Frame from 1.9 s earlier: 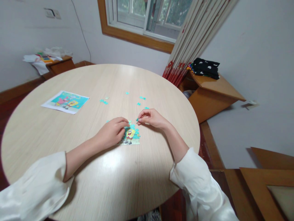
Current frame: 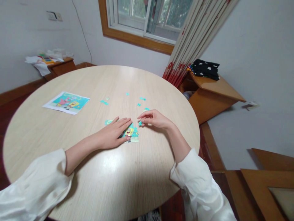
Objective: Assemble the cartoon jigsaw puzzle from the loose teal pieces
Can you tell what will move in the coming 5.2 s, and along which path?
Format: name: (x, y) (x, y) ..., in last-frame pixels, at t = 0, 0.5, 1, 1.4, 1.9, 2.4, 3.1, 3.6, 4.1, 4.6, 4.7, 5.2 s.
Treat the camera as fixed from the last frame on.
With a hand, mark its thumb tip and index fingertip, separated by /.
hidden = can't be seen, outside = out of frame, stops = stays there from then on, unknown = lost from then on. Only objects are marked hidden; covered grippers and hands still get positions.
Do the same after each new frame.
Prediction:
teal puzzle piece: (140, 124) (139, 121) (139, 124) (140, 125) (140, 128) (139, 130) stops
right hand: (139, 122)/(139, 121) (138, 122)/(138, 120) (138, 125)/(140, 124) (141, 126)/(136, 126) (138, 127)/(140, 126) (138, 130)/(138, 127) (139, 130)/(139, 130) (139, 130)/(140, 130) (139, 130)/(139, 130) (139, 125)/(141, 124) (148, 110)/(149, 111) (147, 113)/(145, 109)

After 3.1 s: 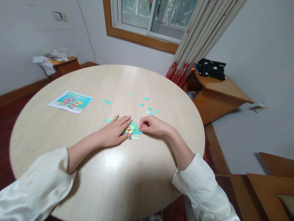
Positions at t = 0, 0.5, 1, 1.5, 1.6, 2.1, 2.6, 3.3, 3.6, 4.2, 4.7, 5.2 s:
teal puzzle piece: (105, 101) (105, 101) (105, 101) (105, 101) (105, 101) (105, 101) (107, 102) (114, 107) stops
teal puzzle piece: (109, 103) (109, 103) (109, 103) (109, 103) (109, 103) (109, 103) (109, 104) (117, 110) stops
right hand: (142, 131)/(141, 131) (141, 131)/(143, 130) (141, 130)/(142, 131) (141, 125)/(144, 125) (151, 111)/(152, 111) (150, 113)/(148, 109) (151, 112)/(148, 109) (148, 114)/(146, 112) (153, 110)/(149, 109) stops

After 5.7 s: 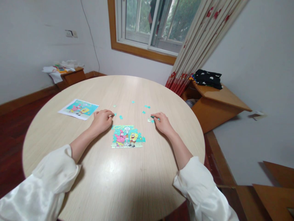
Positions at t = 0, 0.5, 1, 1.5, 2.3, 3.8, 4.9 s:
teal puzzle piece: (133, 102) (133, 102) (129, 102) (123, 102) (122, 116) (110, 129) (116, 125)
left hand: (110, 117)/(115, 117) (109, 115)/(113, 115) (108, 115)/(113, 114) (114, 110)/(117, 114) (123, 117)/(123, 122) (114, 130)/(105, 132) (117, 125)/(115, 127)
right hand: (155, 118)/(150, 116) (133, 103)/(134, 104) (134, 103)/(133, 104) (126, 103)/(124, 104) (129, 118)/(122, 112) (127, 125)/(121, 127) (118, 128)/(117, 130)

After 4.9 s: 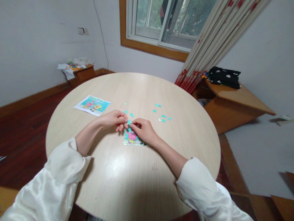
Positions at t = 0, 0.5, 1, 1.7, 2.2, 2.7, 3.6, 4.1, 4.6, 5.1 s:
teal puzzle piece: (129, 123) (128, 126) (124, 127) (124, 128) (130, 124) (139, 123) (151, 118) (145, 126) stops
left hand: (129, 123)/(127, 125) (129, 128)/(124, 131) (125, 126)/(120, 129) (125, 128)/(122, 129) (130, 123)/(127, 124) (140, 123)/(135, 124) (139, 121)/(138, 124) (136, 130)/(143, 131) stops
right hand: (130, 125)/(129, 128) (130, 126)/(129, 129) (136, 122)/(133, 125) (140, 122)/(137, 125) (158, 116)/(155, 117) (142, 121)/(142, 124) (149, 118)/(149, 117) (145, 124)/(145, 125) (145, 124)/(144, 123) (144, 126)/(145, 124)

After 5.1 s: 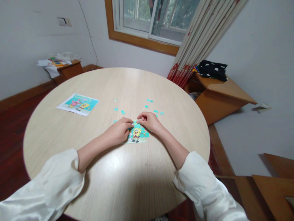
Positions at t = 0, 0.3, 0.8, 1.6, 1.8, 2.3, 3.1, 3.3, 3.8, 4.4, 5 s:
pale green and white puzzle piece: (152, 115) (152, 115) (152, 115) (145, 111) (145, 111) (146, 113) (144, 119) (145, 120) (146, 119) (132, 119) (114, 129)
left hand: (126, 129)/(135, 129) (120, 120)/(127, 121) (111, 112)/(116, 112) (111, 112)/(117, 111) (111, 112)/(117, 111) (112, 112)/(117, 111) (101, 107)/(106, 107) (100, 107)/(105, 107) (101, 107)/(105, 108) (130, 118)/(130, 118) (116, 129)/(115, 129)
right hand: (135, 122)/(137, 121) (159, 102)/(159, 105) (151, 117)/(150, 114) (142, 113)/(143, 111) (143, 113)/(144, 110) (146, 112)/(142, 110) (144, 118)/(144, 118) (145, 120)/(144, 119) (146, 119)/(143, 118) (131, 124)/(134, 119) (130, 126)/(130, 120)

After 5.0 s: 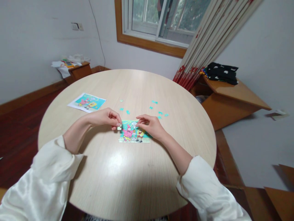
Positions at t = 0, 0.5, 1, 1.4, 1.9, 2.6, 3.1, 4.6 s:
pale green and white puzzle piece: (119, 128) (117, 137) (116, 138) stops
left hand: (121, 128)/(120, 127) (119, 139)/(117, 136) (118, 140)/(115, 136) (117, 140)/(112, 138) (118, 140)/(113, 139) (118, 108)/(115, 112) (115, 106)/(113, 107) unknown
right hand: (135, 126)/(134, 120) (134, 129)/(132, 123) (133, 135)/(131, 129) (133, 135)/(130, 129) (133, 135)/(130, 129) (163, 109)/(161, 110) (167, 110)/(162, 108) (161, 110)/(157, 109)

